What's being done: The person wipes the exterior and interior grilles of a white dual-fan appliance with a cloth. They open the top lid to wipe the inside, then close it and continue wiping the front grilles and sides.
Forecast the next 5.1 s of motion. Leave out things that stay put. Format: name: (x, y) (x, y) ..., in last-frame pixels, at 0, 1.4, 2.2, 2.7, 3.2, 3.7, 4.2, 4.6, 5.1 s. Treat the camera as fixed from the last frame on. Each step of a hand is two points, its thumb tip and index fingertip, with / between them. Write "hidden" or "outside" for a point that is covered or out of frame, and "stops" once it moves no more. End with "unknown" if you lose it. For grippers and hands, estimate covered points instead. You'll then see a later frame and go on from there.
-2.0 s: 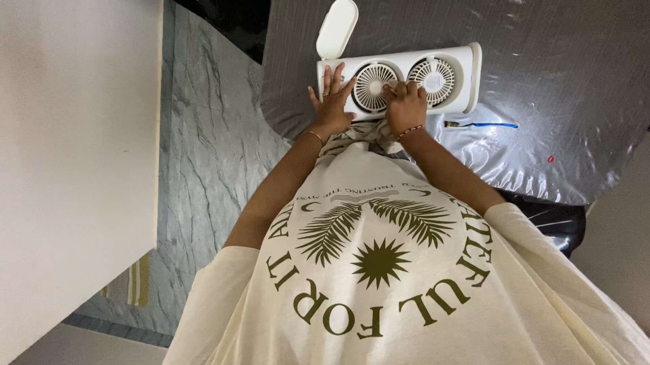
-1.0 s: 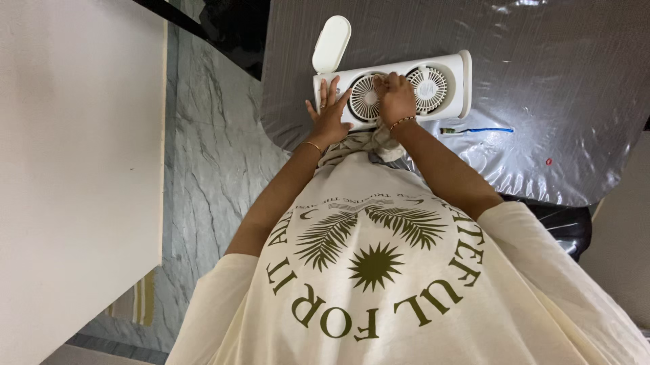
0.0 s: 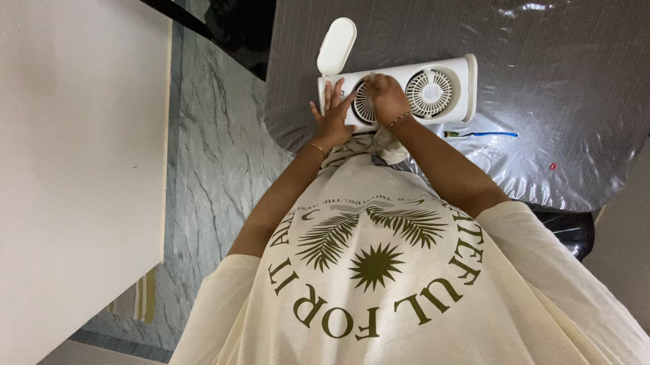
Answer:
beige cleaning cloth: (374, 145) (370, 146) (367, 147) (368, 145) (384, 136) (372, 145) (378, 144) stops
right hand: (370, 97)/(364, 82) (373, 106)/(367, 94) (373, 126)/(361, 116) (374, 125)/(365, 118) (391, 105)/(385, 99) (372, 102)/(372, 93) (374, 102)/(368, 92) (379, 106)/(372, 95) (382, 102)/(375, 90)

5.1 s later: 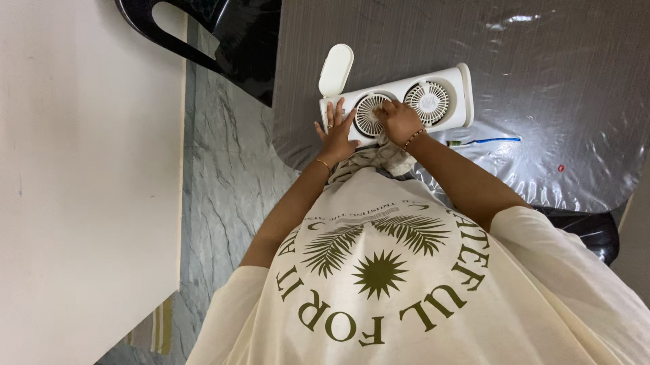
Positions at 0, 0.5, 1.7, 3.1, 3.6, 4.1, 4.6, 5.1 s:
beige cleaning cloth: (382, 156) (382, 156) (380, 156) (376, 157) (371, 159) (370, 159) (378, 159) (369, 159)
right hand: (383, 117)/(375, 107) (386, 116)/(379, 108) (388, 114)/(385, 111) (375, 113)/(372, 102) (364, 124)/(359, 114) (367, 123)/(360, 113) (371, 130)/(362, 121) (373, 128)/(367, 117)

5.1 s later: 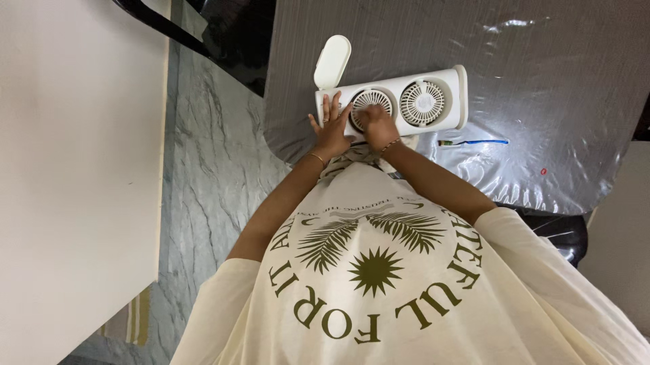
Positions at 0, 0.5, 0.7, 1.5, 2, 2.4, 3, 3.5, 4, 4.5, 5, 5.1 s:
right hand: (369, 123)/(364, 112) (366, 121)/(362, 108) (368, 122)/(361, 107) (377, 115)/(371, 100) (382, 114)/(376, 103) (382, 119)/(378, 106) (371, 121)/(363, 108) (381, 116)/(376, 102) (363, 112)/(359, 101) (361, 132)/(356, 121) (368, 122)/(358, 114) (368, 115)/(359, 106)

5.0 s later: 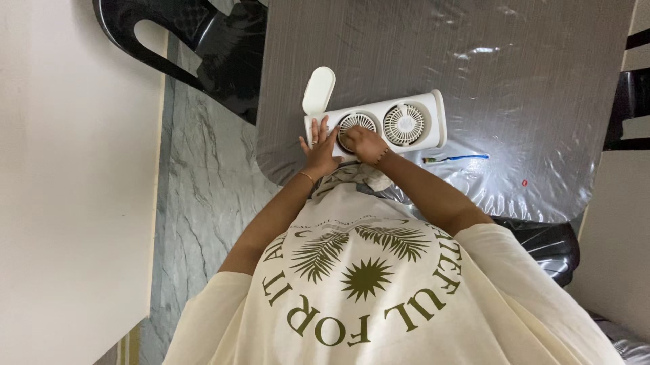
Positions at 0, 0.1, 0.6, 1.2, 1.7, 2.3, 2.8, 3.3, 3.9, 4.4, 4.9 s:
white dual-fan appliance: (377, 128) (377, 128) (376, 125) (376, 126) (377, 125) (375, 121) (362, 122) (359, 115) (366, 125) (369, 123) (373, 122)
beige cleaning cloth: (355, 174) (357, 174) (348, 173) (372, 169) (372, 168) (350, 166) (343, 167) (344, 162) (358, 161) (344, 165) (350, 168)
left hand: (341, 161)/(338, 128) (342, 161)/(338, 127) (340, 161)/(337, 126) (341, 160)/(336, 139) (340, 161)/(337, 148) (344, 147)/(346, 120) (348, 134)/(357, 122) (345, 152)/(352, 117) (340, 154)/(333, 117) (343, 155)/(336, 110) (350, 157)/(340, 111)
right hand: (351, 145)/(342, 138) (352, 138)/(342, 130) (355, 155)/(347, 150) (397, 132)/(393, 130) (380, 126)/(380, 118) (358, 155)/(350, 148) (355, 152)/(352, 149) (352, 150)/(346, 147) (356, 126)/(348, 119) (348, 143)/(340, 128) (351, 139)/(348, 128)

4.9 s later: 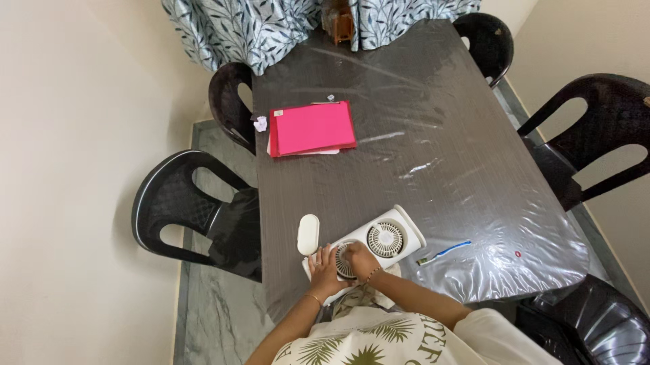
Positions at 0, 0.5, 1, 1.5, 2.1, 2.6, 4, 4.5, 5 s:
right hand: (351, 269)/(346, 260) (350, 258)/(346, 250) (354, 259)/(348, 248) (350, 255)/(345, 248) (348, 264)/(341, 255) (354, 272)/(347, 263) (354, 268)/(349, 256) (354, 261)/(349, 251) (356, 257)/(351, 246)

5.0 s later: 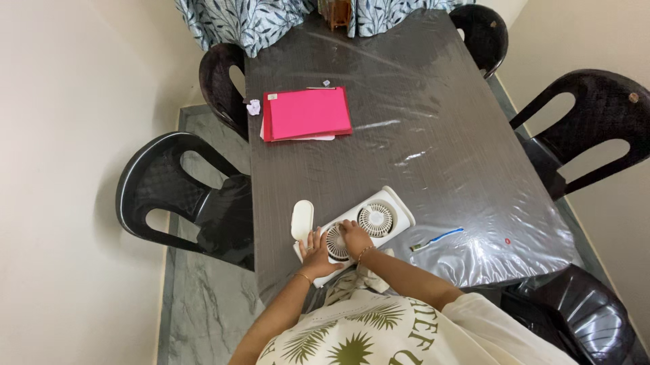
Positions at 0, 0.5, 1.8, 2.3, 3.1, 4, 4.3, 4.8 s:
right hand: (346, 240)/(341, 229) (343, 257)/(332, 241) (341, 244)/(334, 233) (340, 244)/(333, 229) (345, 246)/(338, 232) (340, 261)/(335, 241) (348, 254)/(349, 231) (345, 255)/(348, 234)

